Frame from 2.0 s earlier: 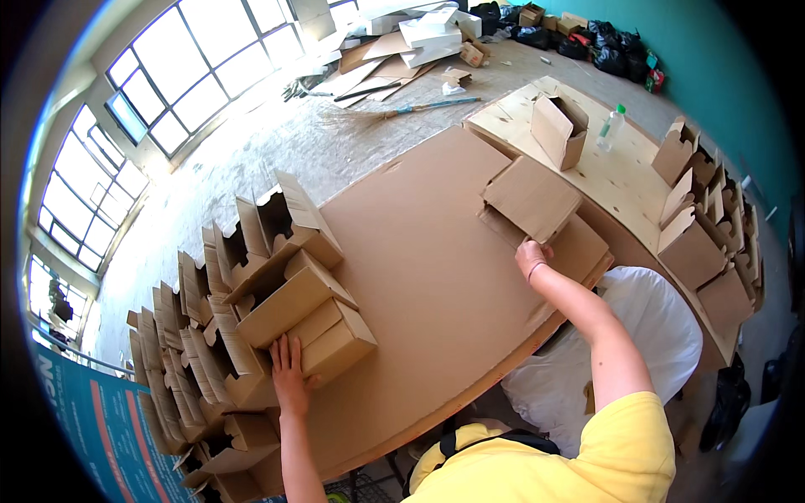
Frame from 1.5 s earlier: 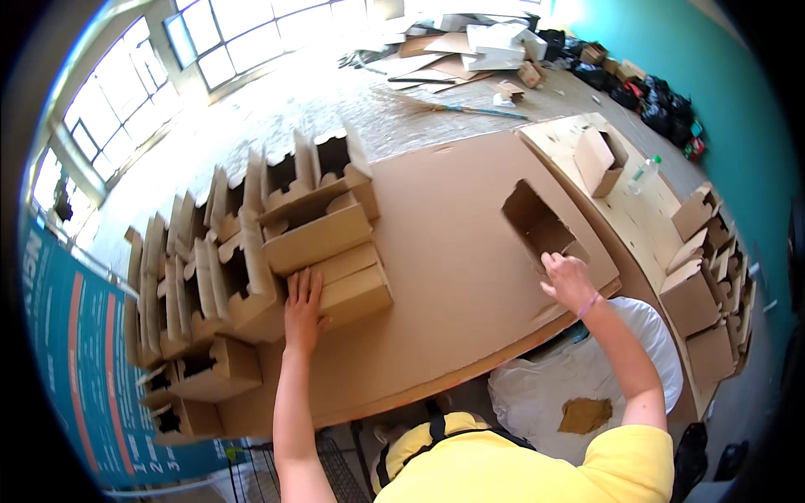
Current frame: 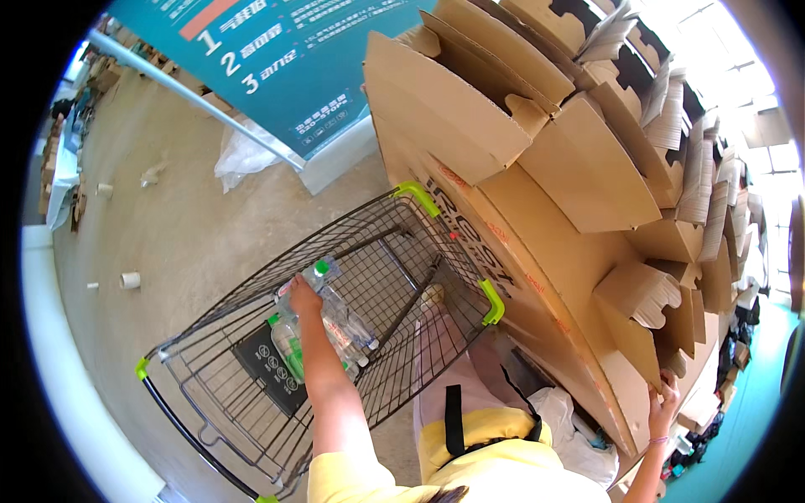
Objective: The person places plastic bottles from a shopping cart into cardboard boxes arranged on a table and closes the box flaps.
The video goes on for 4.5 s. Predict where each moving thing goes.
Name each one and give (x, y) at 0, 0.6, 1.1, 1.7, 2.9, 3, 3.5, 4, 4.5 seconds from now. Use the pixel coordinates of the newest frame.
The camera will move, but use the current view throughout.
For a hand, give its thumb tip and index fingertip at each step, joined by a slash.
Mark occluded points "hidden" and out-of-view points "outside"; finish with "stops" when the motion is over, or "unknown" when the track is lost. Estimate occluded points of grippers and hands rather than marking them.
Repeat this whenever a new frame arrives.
brown cardboard box: (642, 314) (642, 326) (657, 345) (665, 338) (641, 324) (640, 314) (630, 255) (634, 268) (634, 268)
clear plastic bottle with green cap: (306, 287) (312, 305) (706, 337) (609, 330) hidden hidden hidden hidden hidden
left hand: (313, 296)/(298, 275) (333, 296)/(309, 279) (705, 384)/(727, 274) (604, 330)/(608, 321) (605, 336)/(650, 316) (602, 323)/(645, 305) (588, 250)/(636, 238) (614, 351)/(647, 340) (592, 372)/(616, 362)
right hand: (651, 388)/(654, 380) (639, 386)/(642, 380) (640, 392)/(641, 390) (639, 383)/(639, 382) (643, 351)/(632, 340) (646, 341)/(630, 329) (634, 284)/(616, 277) (644, 395)/(641, 389) (610, 502)/outside

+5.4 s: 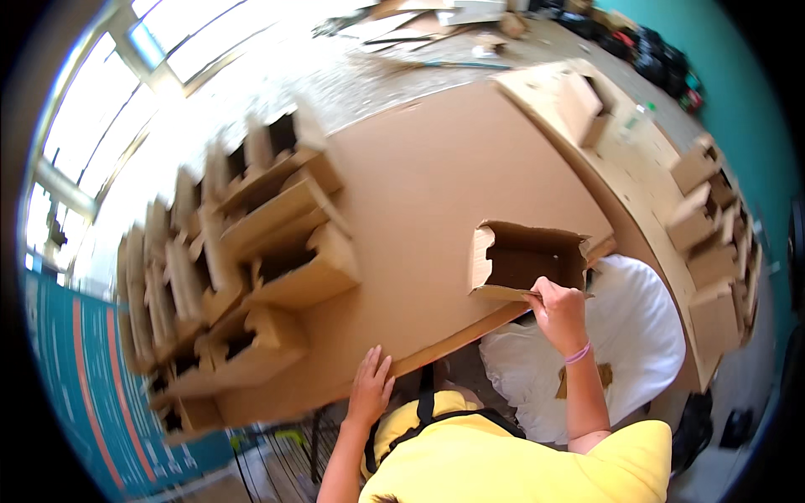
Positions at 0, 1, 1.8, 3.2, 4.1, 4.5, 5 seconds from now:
brown cardboard box: (528, 262) (335, 350) (355, 334) (308, 358) (337, 352) (347, 356) (457, 248)
clear plastic bottle with green cap: hidden outside outside (317, 362) hidden hidden hidden
left hand: (391, 378)/(387, 357) outside outside (314, 377)/(295, 352) (327, 396)/(322, 348) (338, 392)/(338, 350) (444, 277)/(461, 228)
right hand: (524, 297)/(536, 295) (382, 336)/(367, 319) (416, 323)/(387, 304) (372, 365)/(367, 351) (376, 339)/(399, 325) (387, 336)/(398, 322) (501, 241)/(494, 241)

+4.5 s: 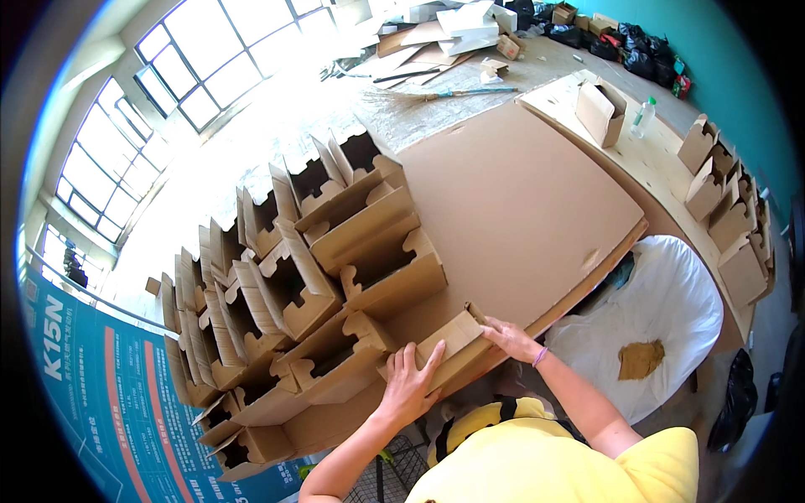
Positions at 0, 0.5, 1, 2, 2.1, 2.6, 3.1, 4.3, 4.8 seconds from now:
brown cardboard box: (447, 352) (526, 243) (440, 201) (442, 200) (444, 200) (445, 191) stops
brown cardboard box: (600, 113) (600, 113) (600, 113) (578, 125) (570, 153) (495, 281) (465, 284) (445, 326) (460, 330)
clear plastic bottle with green cap: hidden hidden hidden hidden hidden hidden outside outside (370, 390)
left hand: (438, 391)/(442, 344) (520, 269)/(530, 223) (409, 212)/(421, 180) (413, 212)/(422, 177) (418, 209)/(422, 179) (452, 369)/(441, 356) outside outside (424, 396)/(360, 353)
right hand: (481, 328)/(481, 320) (558, 236)/(549, 239) (493, 207)/(494, 190) (599, 147)/(598, 160) (600, 173)/(597, 186) (562, 275)/(557, 276) (527, 278)/(522, 270) (512, 330)/(503, 326) (525, 323)/(523, 322)

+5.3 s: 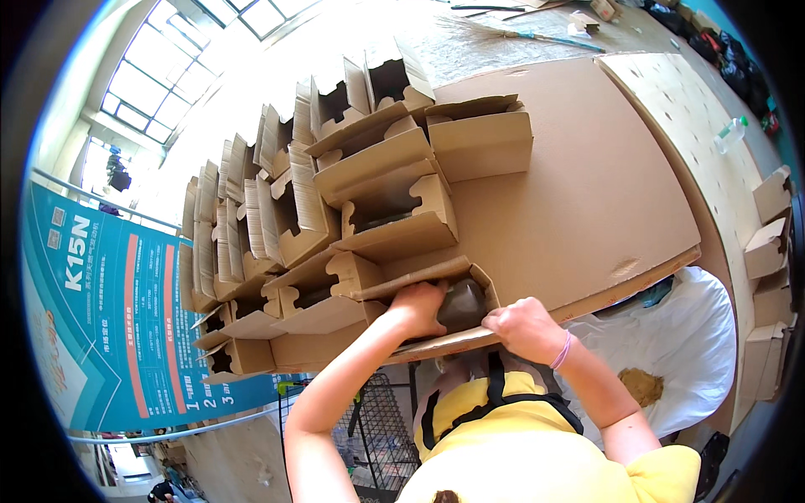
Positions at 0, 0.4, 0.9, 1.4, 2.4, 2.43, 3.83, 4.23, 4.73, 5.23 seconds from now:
brown cardboard box: (428, 306) (424, 313) (412, 313) (425, 305) (531, 210) (525, 205) (507, 183) stops
brown cardboard box: (763, 362) (763, 362) (763, 362) (763, 362) (763, 362) (763, 362) (763, 362) (764, 360) (751, 380) (645, 297)
clear plastic bottle with green cap: (453, 306) (450, 309) (427, 302) hidden hidden hidden hidden hidden hidden hidden
left hand: (440, 331)/(441, 289) (443, 322)/(447, 290) (397, 335)/(380, 311) (422, 323)/(402, 272) (508, 229)/(546, 186) (503, 224)/(540, 180) (501, 337)/(509, 305) (500, 338)/(509, 307) (488, 336)/(502, 307) (503, 345)/(511, 324)
right hand: (502, 330)/(494, 327) (496, 331)/(495, 330) (476, 316)/(486, 291) (485, 290)/(512, 258) (581, 211)/(570, 215) (574, 204)/(565, 208) (731, 374)/(744, 379) (757, 373)/(775, 364) (734, 380)/(743, 377) (685, 326)/(692, 333)

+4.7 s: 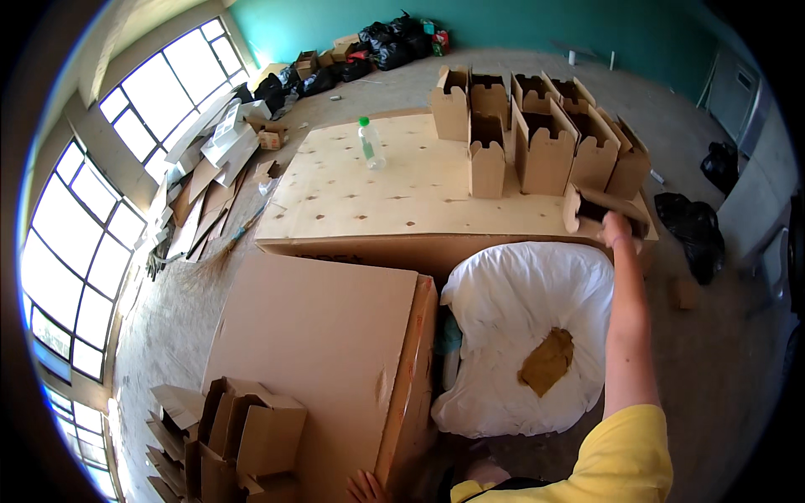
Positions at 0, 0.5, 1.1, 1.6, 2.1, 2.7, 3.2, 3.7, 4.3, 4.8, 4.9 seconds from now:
brown cardboard box: (606, 216) (369, 430) outside outside outside outside outside outside stops
left hand: (392, 493)/(370, 476) (396, 495)/(380, 483) outside outside outside outside outside outside outside outside outside
right hand: (598, 236)/(601, 220) (430, 394)/(444, 387) outside outside outside outside outside outside outside outside outside

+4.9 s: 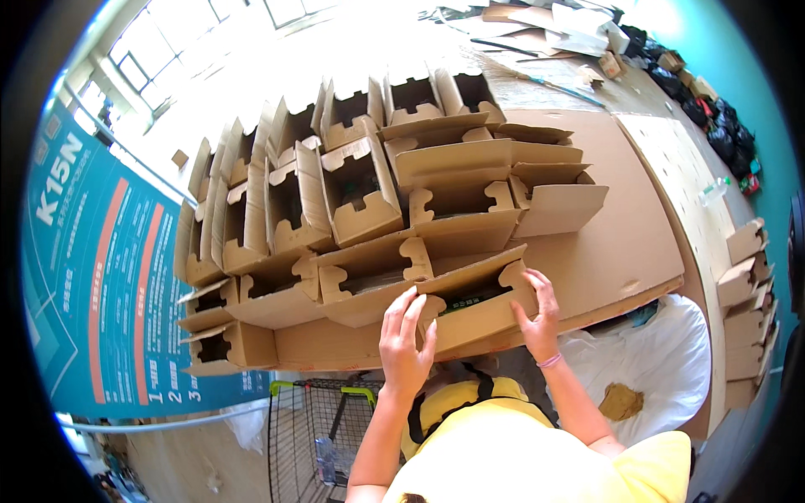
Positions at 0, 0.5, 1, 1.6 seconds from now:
brown cardboard box: (472, 303) (478, 301) (482, 305) (508, 257)
left hand: (436, 324)/(429, 300) (467, 353)/(476, 303) (458, 343)/(486, 304) (482, 280)/(512, 247)
right hand: (514, 300)/(526, 277) (516, 295)/(527, 277) (525, 307)/(530, 299) (576, 252)/(579, 238)

